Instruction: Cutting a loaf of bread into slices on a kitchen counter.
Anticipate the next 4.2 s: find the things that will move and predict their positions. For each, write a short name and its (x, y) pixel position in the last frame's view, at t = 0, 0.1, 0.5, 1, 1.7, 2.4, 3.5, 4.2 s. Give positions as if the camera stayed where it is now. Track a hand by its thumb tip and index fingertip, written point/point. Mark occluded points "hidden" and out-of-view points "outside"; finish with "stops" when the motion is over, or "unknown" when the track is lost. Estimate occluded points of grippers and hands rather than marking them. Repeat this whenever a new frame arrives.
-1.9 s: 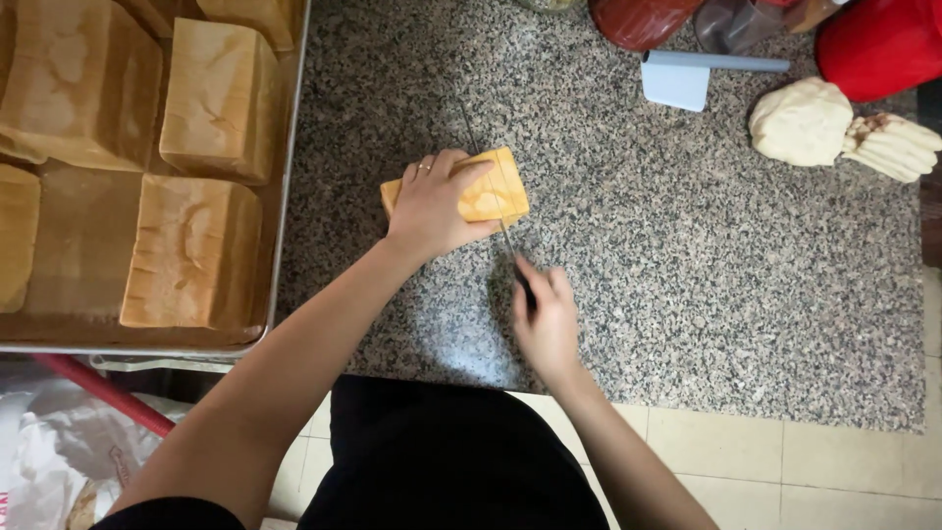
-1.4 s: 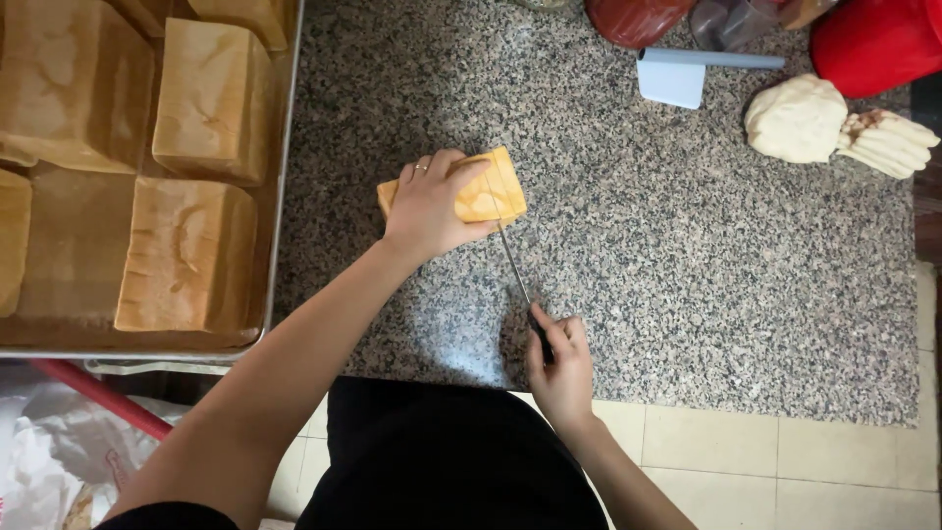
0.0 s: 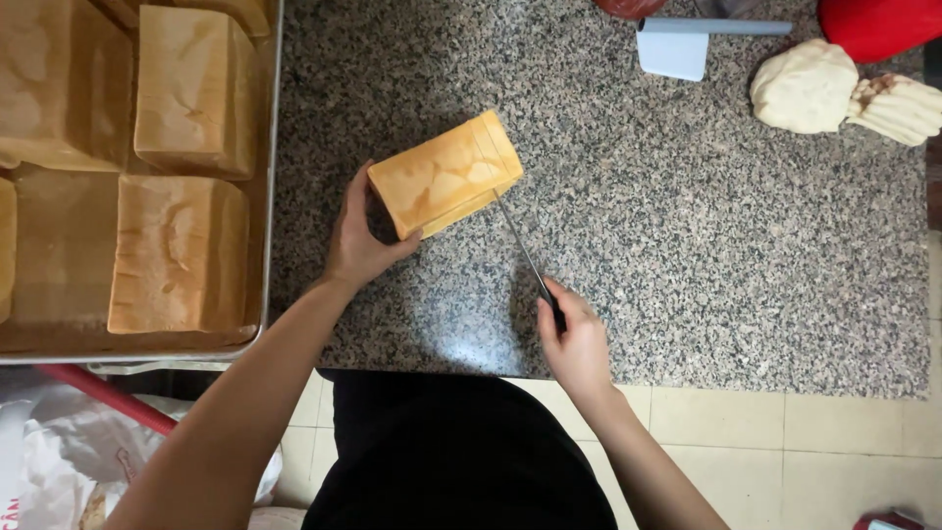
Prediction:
black-handled bread knife: (520, 238) (509, 222) (504, 215) (506, 224) (491, 185) (491, 187) (508, 240) (500, 218)
left hand: (420, 241)/(371, 167) (420, 242)/(371, 166) (420, 245)/(376, 168) (465, 226)/(433, 123) (472, 212)/(450, 142) stops
right hand: (540, 305)/(541, 282) (530, 288)/(533, 266) (522, 279)/(523, 256) (521, 282)/(522, 255) (504, 240)/(511, 222) (508, 246)/(512, 229) (526, 307)/(529, 286) (522, 287)/(522, 267)

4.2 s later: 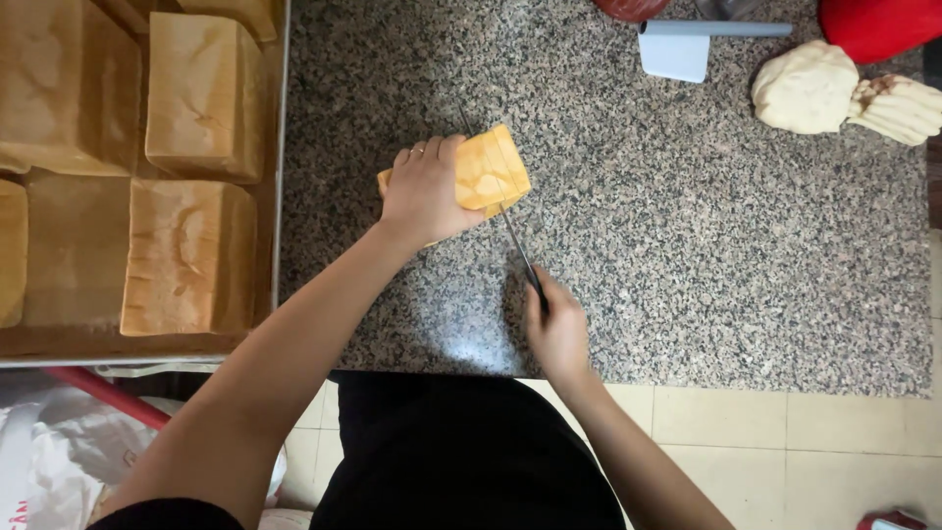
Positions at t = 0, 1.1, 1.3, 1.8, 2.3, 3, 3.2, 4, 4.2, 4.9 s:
black-handled bread knife: (508, 221) (509, 228) (489, 180) (521, 252) (505, 224) (500, 206) (519, 257) (521, 277) (507, 244) (519, 267)
right hand: (530, 289)/(530, 269) (508, 238)/(512, 220) (507, 238)/(513, 219) (541, 324)/(544, 300) (522, 292)/(526, 273) (516, 263)/(521, 246) (538, 328)/(543, 304) (536, 339)/(540, 317) (524, 311)/(529, 290) (534, 333)/(539, 314)

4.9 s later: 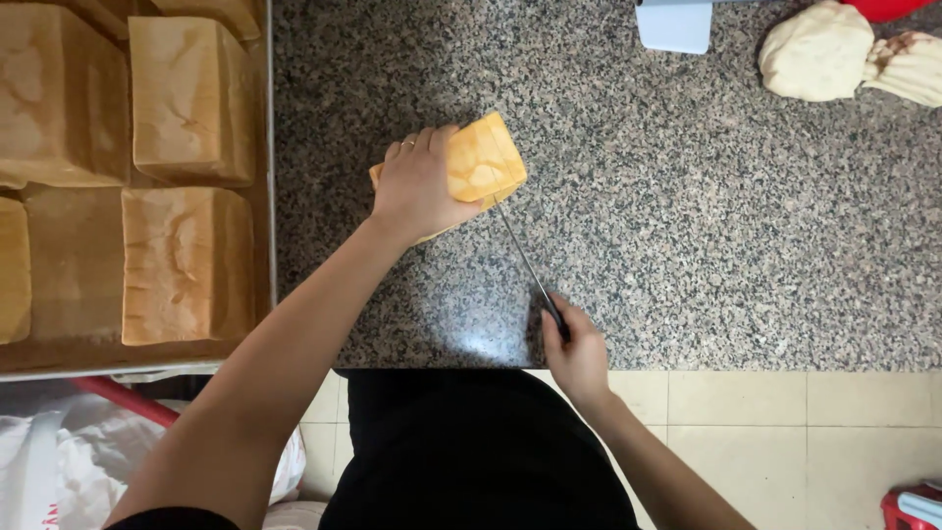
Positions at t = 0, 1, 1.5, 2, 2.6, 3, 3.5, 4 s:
black-handled bread knife: (523, 252) (479, 185) (520, 260) (496, 201) (487, 179) (527, 259) (487, 186) (495, 209)
right hand: (542, 319)/(546, 299) (504, 242)/(509, 226) (548, 332)/(549, 312) (518, 266)/(519, 248) (508, 240)/(509, 224) (551, 329)/(551, 310) (505, 250)/(505, 229) (517, 274)/(517, 256)

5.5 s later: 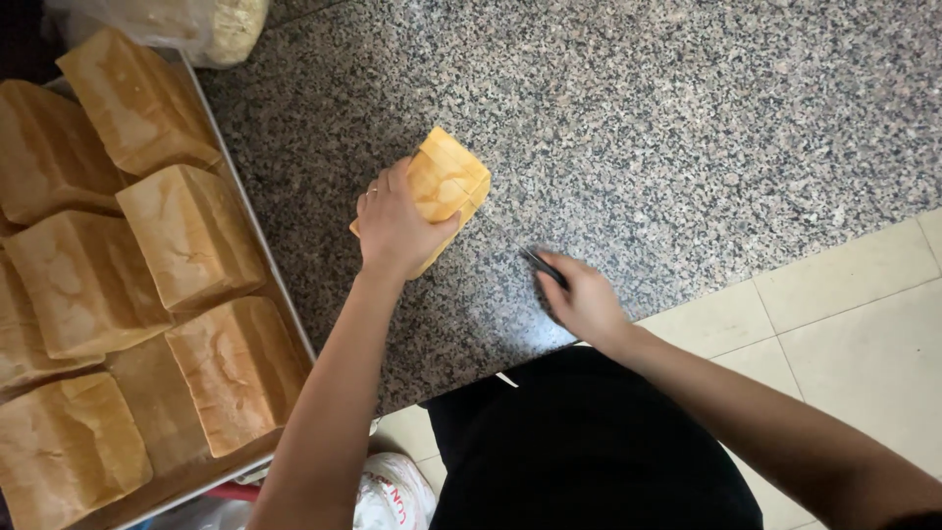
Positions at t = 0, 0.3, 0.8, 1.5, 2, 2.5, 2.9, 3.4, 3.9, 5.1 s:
black-handled bread knife: (489, 222) (444, 182) (487, 215) (508, 237) (466, 198) (459, 192) (487, 220) (444, 180) (503, 238) (464, 195)
right hand: (539, 278)/(535, 260) (487, 231)/(481, 214) (533, 271)/(528, 253) (558, 297)/(554, 279) (515, 251)/(509, 235) (504, 246)/(501, 232) (535, 275)/(531, 260) (489, 236)/(485, 220) (551, 297)/(547, 279) (523, 259)/(512, 232)

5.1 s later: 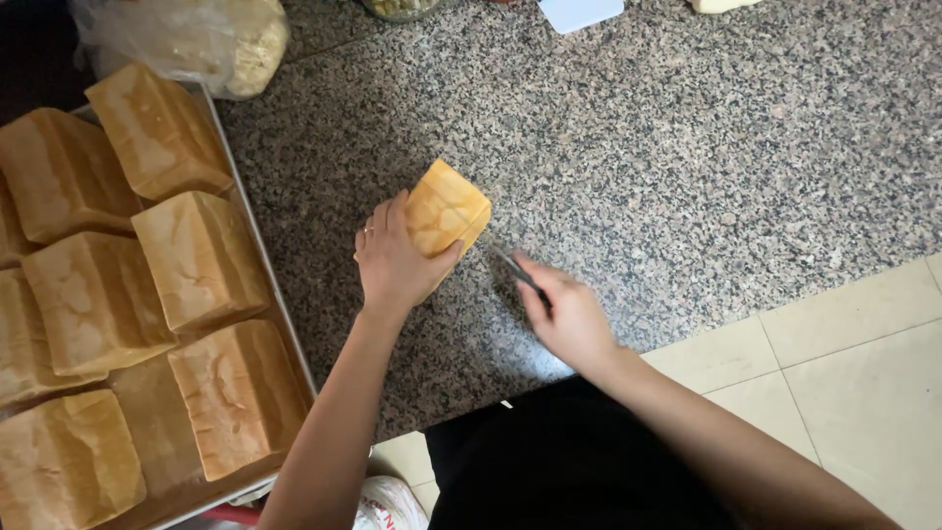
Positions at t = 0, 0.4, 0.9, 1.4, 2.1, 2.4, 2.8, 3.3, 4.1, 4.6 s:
black-handled bread knife: (465, 224) (470, 242) (491, 260) (414, 192) (454, 225) (420, 197) (498, 261) (462, 228) (597, 215) (481, 248)
right hand: (523, 287)/(512, 261) (525, 302)/(512, 278) (553, 320)/(537, 295) (473, 255)/(466, 242) (520, 289)/(509, 274) (481, 265)/(476, 256) (567, 330)/(555, 307) (522, 288)/(511, 267) (618, 288)/(623, 280) (542, 321)/(533, 290)

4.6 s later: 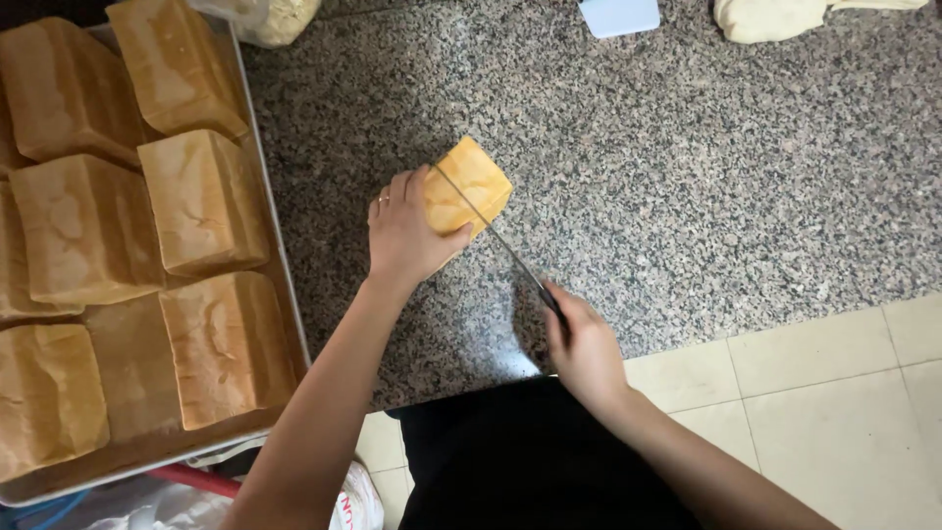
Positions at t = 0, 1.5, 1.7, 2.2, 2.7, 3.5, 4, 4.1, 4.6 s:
black-handled bread knife: (497, 237) (482, 210) (538, 270) (463, 190) (492, 211) (464, 186) (524, 245) (500, 220) (526, 247)
left hand: (468, 232)/(426, 171) (456, 271)/(391, 222) (448, 267)/(389, 223) stops
right hand: (546, 316)/(541, 286) (516, 267)/(517, 244) (574, 331)/(570, 305) (510, 251)/(510, 229) (526, 275)/(535, 261) (500, 255)/(511, 243) (553, 324)/(567, 299) (526, 293)/(540, 271) (557, 327)/(568, 307)

